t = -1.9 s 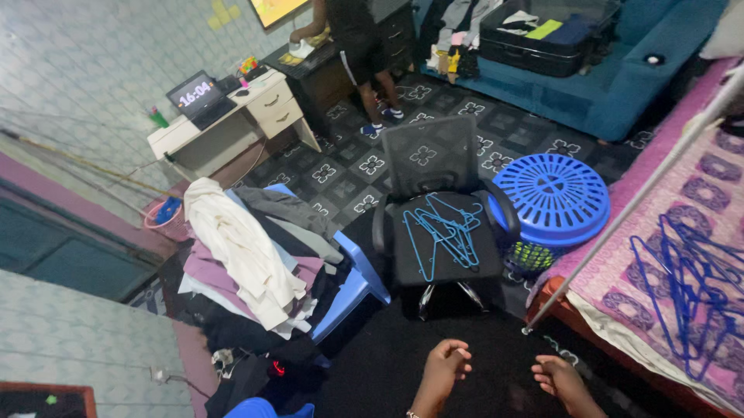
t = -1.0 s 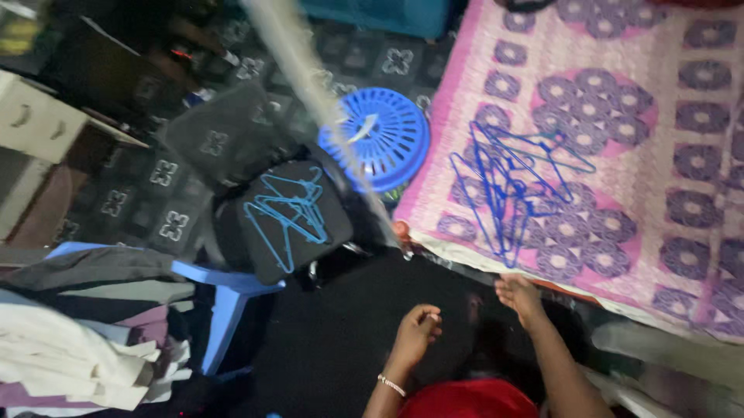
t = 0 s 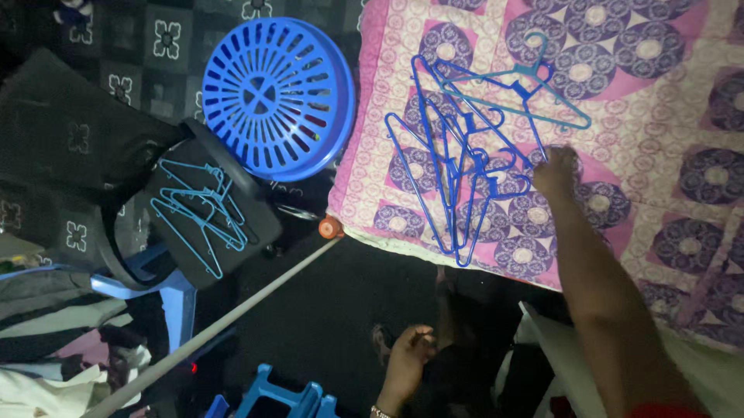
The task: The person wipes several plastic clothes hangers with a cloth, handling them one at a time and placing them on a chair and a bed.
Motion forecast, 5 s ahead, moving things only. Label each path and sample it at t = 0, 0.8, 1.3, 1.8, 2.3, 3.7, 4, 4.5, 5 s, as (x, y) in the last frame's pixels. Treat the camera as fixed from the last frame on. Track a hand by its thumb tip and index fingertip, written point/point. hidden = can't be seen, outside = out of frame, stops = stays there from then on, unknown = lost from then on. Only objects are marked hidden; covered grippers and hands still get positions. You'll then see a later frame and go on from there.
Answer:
light blue plastic hanger: (518, 98) (561, 184) (470, 361) outside outside outside outside outside outside
left hand: (428, 341)/(432, 331) (422, 355)/(425, 349) outside/(427, 415) outside outside outside outside outside outside
right hand: (537, 158)/(553, 139) (525, 231)/(524, 220) (433, 381)/(429, 372) outside outside outside outside outside outside

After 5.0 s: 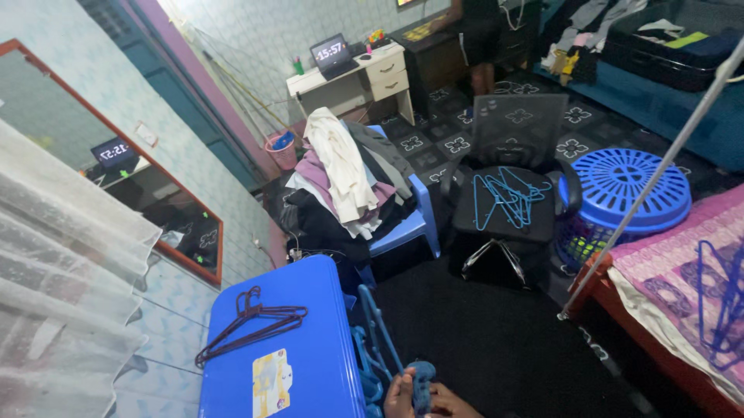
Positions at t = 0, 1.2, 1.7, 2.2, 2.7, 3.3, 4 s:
light blue plastic hanger: (388, 354) (395, 397) (416, 388) (399, 393) (432, 392) (432, 391) (481, 410)
blue cloth: (421, 383) outside (480, 417) (484, 412) (493, 369) (483, 417) (508, 362)
left hand: (408, 369)/(416, 364) (365, 394)/(379, 400) (399, 387)/(413, 392) (362, 403)/(377, 404) (401, 389)/(412, 396) (410, 389)/(425, 397) (483, 406)/outside
right hand: (423, 415)/(412, 406) outside (482, 404)/(474, 410) (491, 398)/(491, 416) (505, 409)/(487, 406) (488, 400)/(477, 395) (519, 341)/(505, 334)

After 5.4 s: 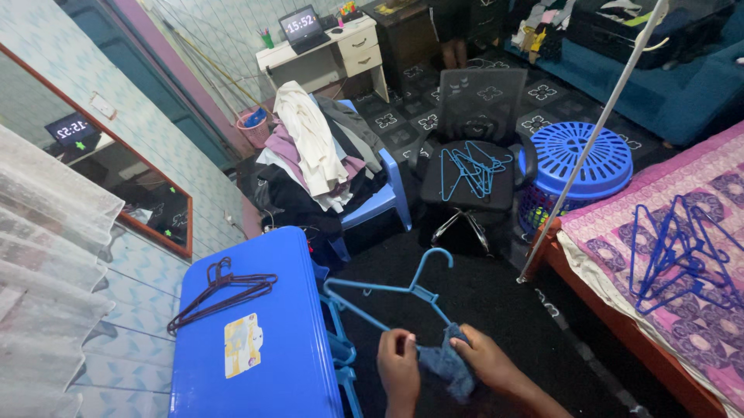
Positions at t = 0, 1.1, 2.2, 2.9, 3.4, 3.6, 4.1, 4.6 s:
light blue plastic hanger: (407, 311) (376, 321) (403, 321) (428, 319) (438, 325) (438, 328) (432, 322) (435, 312)
blue cloth: (449, 362) (451, 329) (448, 351) (459, 337) (471, 319) (468, 330) (455, 337) (455, 315)
left hand: (412, 338)/(409, 337) (344, 341)/(365, 343) (380, 330)/(397, 340) (399, 328)/(414, 342) (408, 331)/(422, 344) (406, 325)/(419, 339) (414, 329)/(423, 326) (451, 341)/(447, 339)
right hand: (452, 342)/(452, 348) (465, 314)/(451, 310) (443, 346)/(433, 327) (461, 318)/(451, 320) (477, 310)/(468, 305) (471, 325)/(459, 317) (460, 332)/(451, 318) (458, 307)/(458, 299)

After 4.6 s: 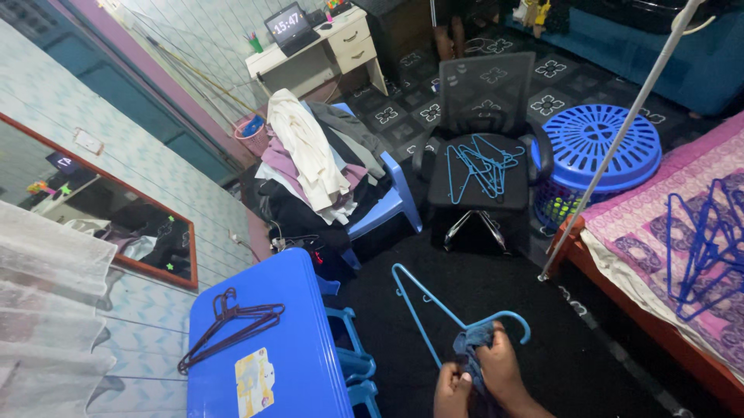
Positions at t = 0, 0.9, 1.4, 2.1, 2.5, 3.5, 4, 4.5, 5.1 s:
light blue plastic hanger: (451, 340) (518, 338) (495, 349) (435, 370) (440, 372) (483, 374) (451, 379) (459, 387) (477, 417)
blue cloth: (474, 348) (525, 355) (507, 371) (458, 392) (459, 396) (490, 372) (492, 398) (491, 392) (499, 390)
left hand: (470, 369)/(466, 366) (511, 387)/(494, 364) (490, 391)/(481, 388) outside/(450, 411) outside/(452, 414) outside/(501, 409) (423, 386)/(432, 372) (466, 404)/(462, 378) outside/(466, 415)
right hand: (477, 339)/(476, 329) (532, 346)/(520, 337) (507, 354)/(498, 340) (470, 372)/(456, 363) (467, 390)/(469, 355) (504, 377)/(490, 361) (486, 396)/(480, 382) (496, 393)/(476, 377) (504, 395)/(491, 389)

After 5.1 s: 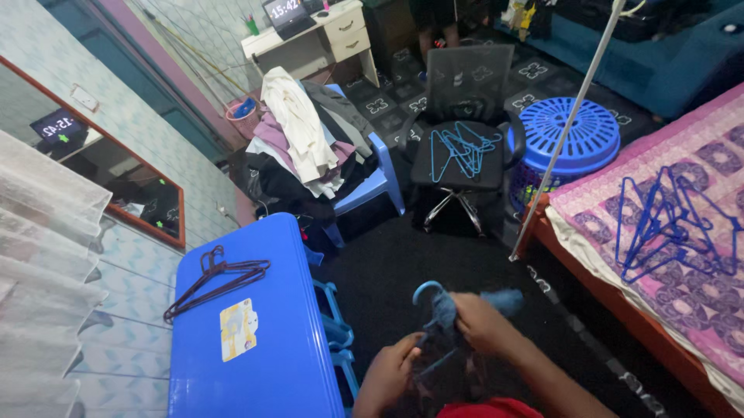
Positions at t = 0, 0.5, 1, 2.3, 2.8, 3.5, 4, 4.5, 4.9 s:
light blue plastic hanger: (432, 337) (426, 347) (411, 347) (401, 355) (412, 354) (410, 344) (408, 353) (377, 344) (346, 347)
blue cloth: (451, 313) (435, 331) (446, 339) (411, 327) (429, 326) (443, 314) (447, 306) (410, 345) (418, 353)
left hand: (417, 351)/(424, 337) (410, 340)/(408, 340) (388, 337)/(385, 335) (388, 345)/(396, 352) (410, 342)/(414, 347) (406, 339)/(413, 347) (404, 341)/(411, 347) (349, 326)/(358, 328) (291, 337)/(303, 332)
right hand: (455, 316)/(446, 314) (446, 334)/(445, 334) (460, 334)/(456, 337) (426, 330)/(410, 310) (432, 321)/(426, 319) (451, 299)/(441, 291) (459, 293)/(447, 281) (418, 345)/(408, 331) (428, 351)/(426, 356)

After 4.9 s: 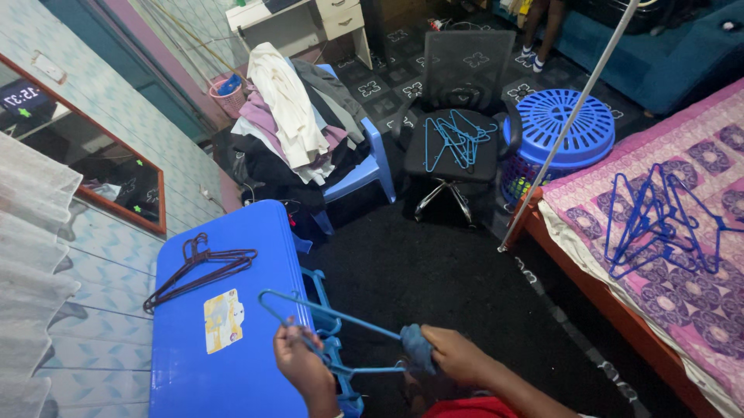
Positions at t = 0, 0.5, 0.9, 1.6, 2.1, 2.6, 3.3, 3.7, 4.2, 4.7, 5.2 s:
light blue plastic hanger: (343, 339) (377, 349) (390, 364) (403, 336) (388, 341) (401, 323) (382, 292) (404, 311) (394, 325) (408, 323) (438, 312)
blue cloth: (416, 348) (433, 322) (433, 325) (420, 332) (416, 352) (431, 328) (500, 274) (468, 300) (441, 303) (420, 335) (434, 336)
left hand: (286, 329)/(298, 323) (420, 345)/(416, 341) (404, 341)/(403, 342) (386, 329)/(393, 334) (369, 326)/(376, 328) (422, 347)/(420, 346) (413, 307)/(418, 314) (435, 322)/(433, 335) (433, 332)/(441, 314) (426, 338)/(427, 322) (437, 338)/(436, 334)
right hand: (427, 347)/(424, 351) (449, 329)/(445, 320) (455, 331)/(436, 319) (424, 335)/(411, 332) (431, 361)/(427, 363) (442, 332)/(439, 326) (485, 276)/(483, 262) (475, 288)/(466, 274) (446, 307)/(437, 302) (421, 339)/(414, 347) (418, 329)/(413, 337)

